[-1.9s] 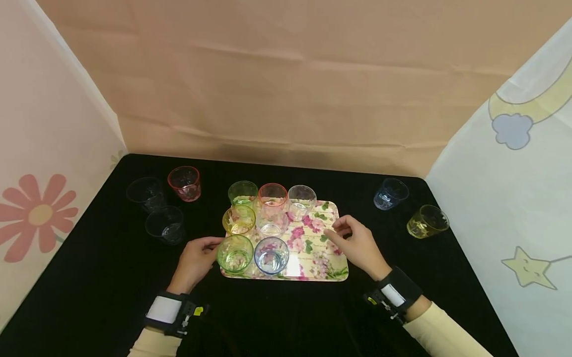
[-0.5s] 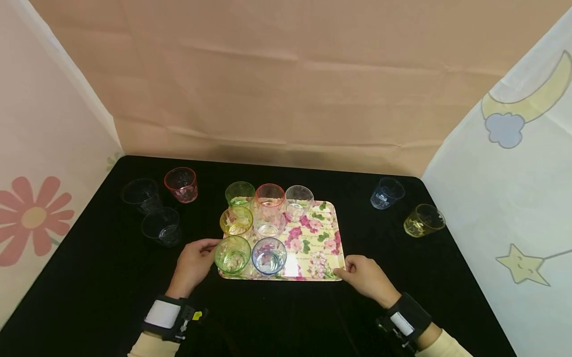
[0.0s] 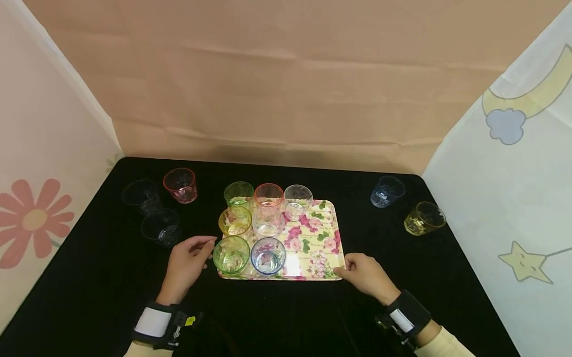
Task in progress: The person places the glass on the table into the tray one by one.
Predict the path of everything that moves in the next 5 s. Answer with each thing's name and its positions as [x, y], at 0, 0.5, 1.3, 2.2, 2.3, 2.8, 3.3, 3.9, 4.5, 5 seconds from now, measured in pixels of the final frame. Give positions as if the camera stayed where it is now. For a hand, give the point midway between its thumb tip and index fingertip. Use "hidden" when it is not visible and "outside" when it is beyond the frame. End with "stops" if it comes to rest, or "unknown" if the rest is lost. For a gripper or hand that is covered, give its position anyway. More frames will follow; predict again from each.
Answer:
smoky gray glass: [163, 227] [163, 227] [163, 227] [163, 228] [162, 227] [161, 227] [160, 223] [182, 221] [257, 249] [284, 259]
left hand: [214, 242] [153, 210] [151, 217] [165, 223] [164, 223] [164, 222] [166, 218] [187, 219] [264, 248] [296, 260]
right hand: [347, 276] [347, 276] [346, 276] [346, 277] [346, 277] [347, 276] [350, 257] [352, 225] [325, 218] [314, 224]

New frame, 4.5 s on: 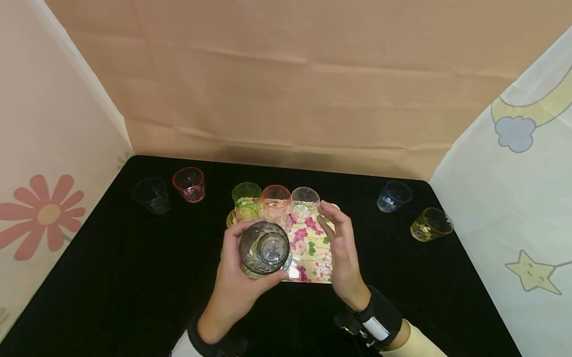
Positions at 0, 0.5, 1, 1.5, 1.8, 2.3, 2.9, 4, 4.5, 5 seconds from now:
smoky gray glass: [265, 249] [292, 260] [296, 257] [296, 256] [297, 255] [313, 246] [325, 235] [310, 236] [308, 232] [307, 229]
left hand: [273, 249] [304, 261] [295, 255] [289, 253] [281, 246] [210, 226] [226, 246] stops
right hand: [333, 221] [323, 226] [317, 242] [305, 257] [306, 258] [320, 248] [332, 235] [313, 238] [312, 235] [311, 231]

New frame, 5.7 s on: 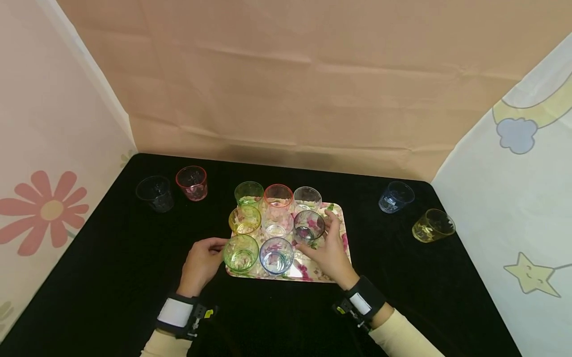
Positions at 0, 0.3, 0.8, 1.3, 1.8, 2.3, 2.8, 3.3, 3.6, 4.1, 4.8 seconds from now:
left hand: [230, 248] [232, 247] [231, 248] [231, 249] [231, 249] [231, 248] [192, 209] [131, 178] [134, 184] [148, 187] [155, 189]
right hand: [317, 229] [329, 232] [354, 240] [359, 266] [354, 285] stops

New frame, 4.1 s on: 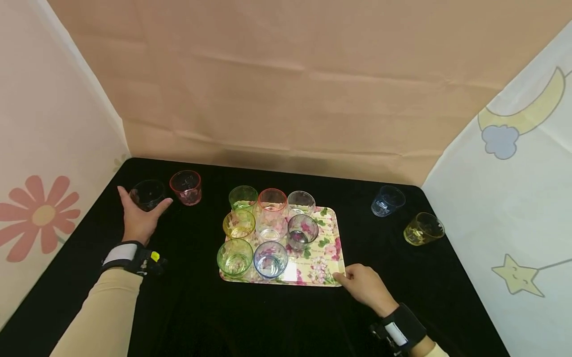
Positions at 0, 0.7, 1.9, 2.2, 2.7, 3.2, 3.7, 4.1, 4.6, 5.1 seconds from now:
smoky gray glass: [149, 196] [149, 197] [141, 191] [147, 187] [176, 191] [237, 211] [284, 235] [309, 251] stops
left hand: [142, 191] [148, 193] [139, 185] [147, 181] [181, 187] [244, 214] [288, 240] [314, 257] [309, 249] [297, 249]
right hand: [346, 286] [347, 286] [347, 287] [347, 285] [358, 251] [357, 226] [342, 220] [342, 216] [333, 225] [314, 248]

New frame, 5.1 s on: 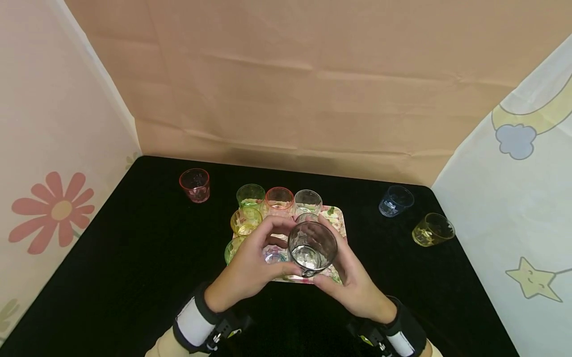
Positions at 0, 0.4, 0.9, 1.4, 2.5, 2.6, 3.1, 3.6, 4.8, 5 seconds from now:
smoky gray glass: [312, 249] [311, 251] [319, 252] [330, 258] [328, 264] [327, 263] [322, 262] [314, 261] stops
left hand: [303, 248] [302, 249] [250, 210] [223, 212] [234, 241] stops
right hand: [320, 248] [316, 252] [325, 252] [337, 259] [333, 268] [333, 268] [329, 266] [320, 268] [338, 259] [359, 251]

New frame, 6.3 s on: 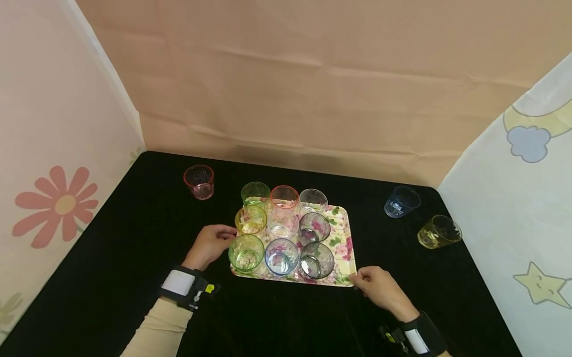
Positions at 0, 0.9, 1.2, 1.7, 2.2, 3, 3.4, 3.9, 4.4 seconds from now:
pink glass: [200, 182] [200, 182] [200, 182] [200, 182] [199, 181] [201, 175] [201, 175] [206, 168] [226, 167]
left hand: [238, 239] [198, 187] [183, 163] [190, 174] [202, 179] [203, 173] [203, 170] [209, 164] [232, 164]
right hand: [359, 288] [359, 286] [360, 287] [359, 286] [359, 286] [359, 286] [359, 286] [358, 284] [374, 260]

